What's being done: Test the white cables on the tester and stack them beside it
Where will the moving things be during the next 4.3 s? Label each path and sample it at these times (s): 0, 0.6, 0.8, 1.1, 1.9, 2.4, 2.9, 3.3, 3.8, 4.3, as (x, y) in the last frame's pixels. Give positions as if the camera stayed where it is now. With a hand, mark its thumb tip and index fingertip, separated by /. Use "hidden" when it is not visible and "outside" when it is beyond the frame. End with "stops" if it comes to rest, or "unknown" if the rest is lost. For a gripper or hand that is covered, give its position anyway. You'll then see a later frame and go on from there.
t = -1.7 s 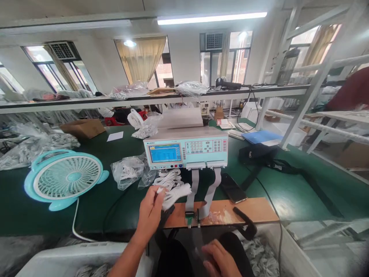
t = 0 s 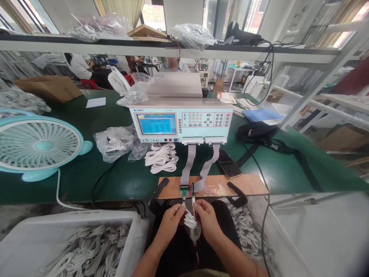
coiled white cable: hidden hidden hidden hidden (154, 157) (151, 156) (165, 180) (191, 244) (203, 267) (190, 248)
left hand: (186, 207)/(188, 216) (185, 202)/(187, 212) (185, 202)/(189, 211) (186, 199)/(187, 208) unknown

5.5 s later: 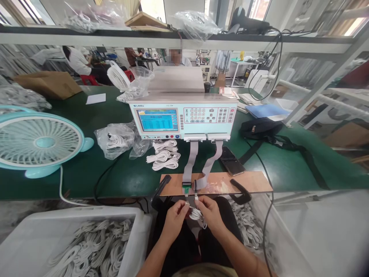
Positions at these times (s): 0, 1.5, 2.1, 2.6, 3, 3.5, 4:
coiled white cable: (197, 215) (196, 215) (197, 215) (196, 213) (195, 230) (192, 229) hidden
coiled white cable: (158, 158) (160, 157) (126, 158) (181, 236) (184, 251) (205, 250) hidden
left hand: (188, 205)/(191, 209) (160, 165)/(166, 156) (123, 160)/(117, 155) (189, 199)/(189, 206) (192, 207)/(192, 216) (204, 243)/(202, 235) unknown
right hand: (196, 201)/(196, 206) (195, 199)/(194, 204) (195, 199)/(193, 201) (195, 198)/(193, 201) (192, 209)/(194, 214) (195, 214)/(192, 215) (232, 224)/(230, 217)

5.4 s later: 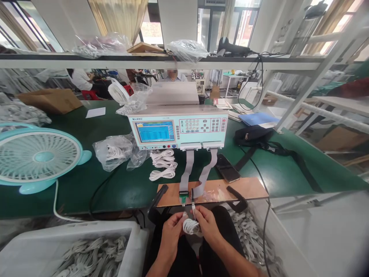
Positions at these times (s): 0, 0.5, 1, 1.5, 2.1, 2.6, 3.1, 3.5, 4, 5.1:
coiled white cable: (191, 226) (189, 224) (191, 224) (190, 224) (189, 221) (188, 222) (187, 219) (189, 223) hidden hidden
coiled white cable: (162, 174) (162, 174) (162, 174) (162, 174) (162, 174) (163, 171) (158, 170) (173, 244) (183, 257) (189, 250)
left hand: (187, 215)/(188, 215) (185, 209)/(186, 218) (185, 209)/(185, 219) (186, 208)/(188, 217) (185, 208)/(189, 214) (167, 176)/(169, 168) (154, 180)/(161, 167) (182, 207)/(185, 215) (181, 228)/(184, 221) (186, 227)/(188, 228)
right hand: (194, 209)/(190, 215) (193, 207)/(190, 212) (192, 207)/(190, 213) (192, 207)/(189, 212) (193, 207)/(191, 214) (192, 206)/(189, 213) (191, 207)/(189, 213) (192, 205)/(189, 212) (226, 227)/(228, 233) (194, 238)/(188, 239)

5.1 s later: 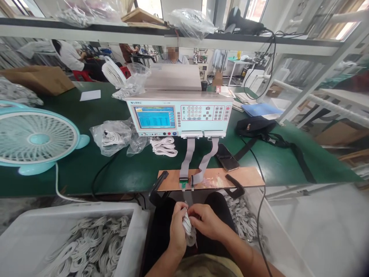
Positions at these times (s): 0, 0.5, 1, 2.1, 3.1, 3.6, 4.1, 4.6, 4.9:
coiled white cable: (189, 229) (191, 212) (190, 209) (189, 206) (187, 204) (186, 203) (187, 203) (185, 212) (187, 207)
coiled white cable: (165, 152) (165, 152) (165, 152) (165, 152) (159, 154) (136, 189) (160, 208) (182, 224) (182, 222)
left hand: (185, 209)/(187, 210) (187, 201)/(186, 197) (184, 197)/(186, 200) (185, 193)/(189, 199) (164, 158)/(171, 153) (150, 182)/(150, 177) unknown
right hand: (193, 219)/(188, 220) (194, 198)/(196, 201) (192, 195)/(194, 198) (191, 193)/(192, 198) unknown

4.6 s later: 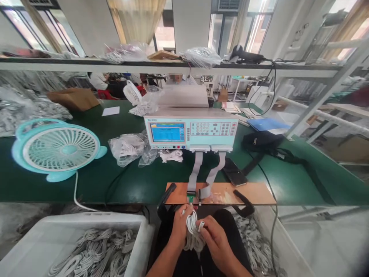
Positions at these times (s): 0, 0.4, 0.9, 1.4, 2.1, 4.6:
coiled white cable: (193, 228) (194, 223) (196, 222) (196, 221) (195, 221) (200, 235)
coiled white cable: (189, 242) (189, 240) (188, 240) (187, 240) (186, 235) (161, 168)
right hand: (202, 228)/(198, 228) (203, 215)/(202, 220) (198, 210)/(200, 215) (199, 206)/(201, 214) (198, 207)/(198, 214) (200, 225)/(199, 226)

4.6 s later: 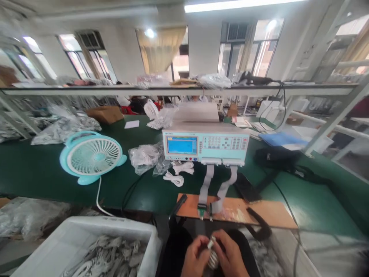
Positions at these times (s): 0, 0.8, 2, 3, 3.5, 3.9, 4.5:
coiled white cable: (212, 255) (210, 244) (211, 242) (210, 242) (208, 245) (211, 244) (211, 246)
right hand: (212, 243)/(211, 245) (211, 226)/(210, 234) (211, 222)/(207, 228) (210, 223)/(207, 228) (216, 236)/(211, 238) (211, 227)/(213, 235) (211, 223)/(211, 230)

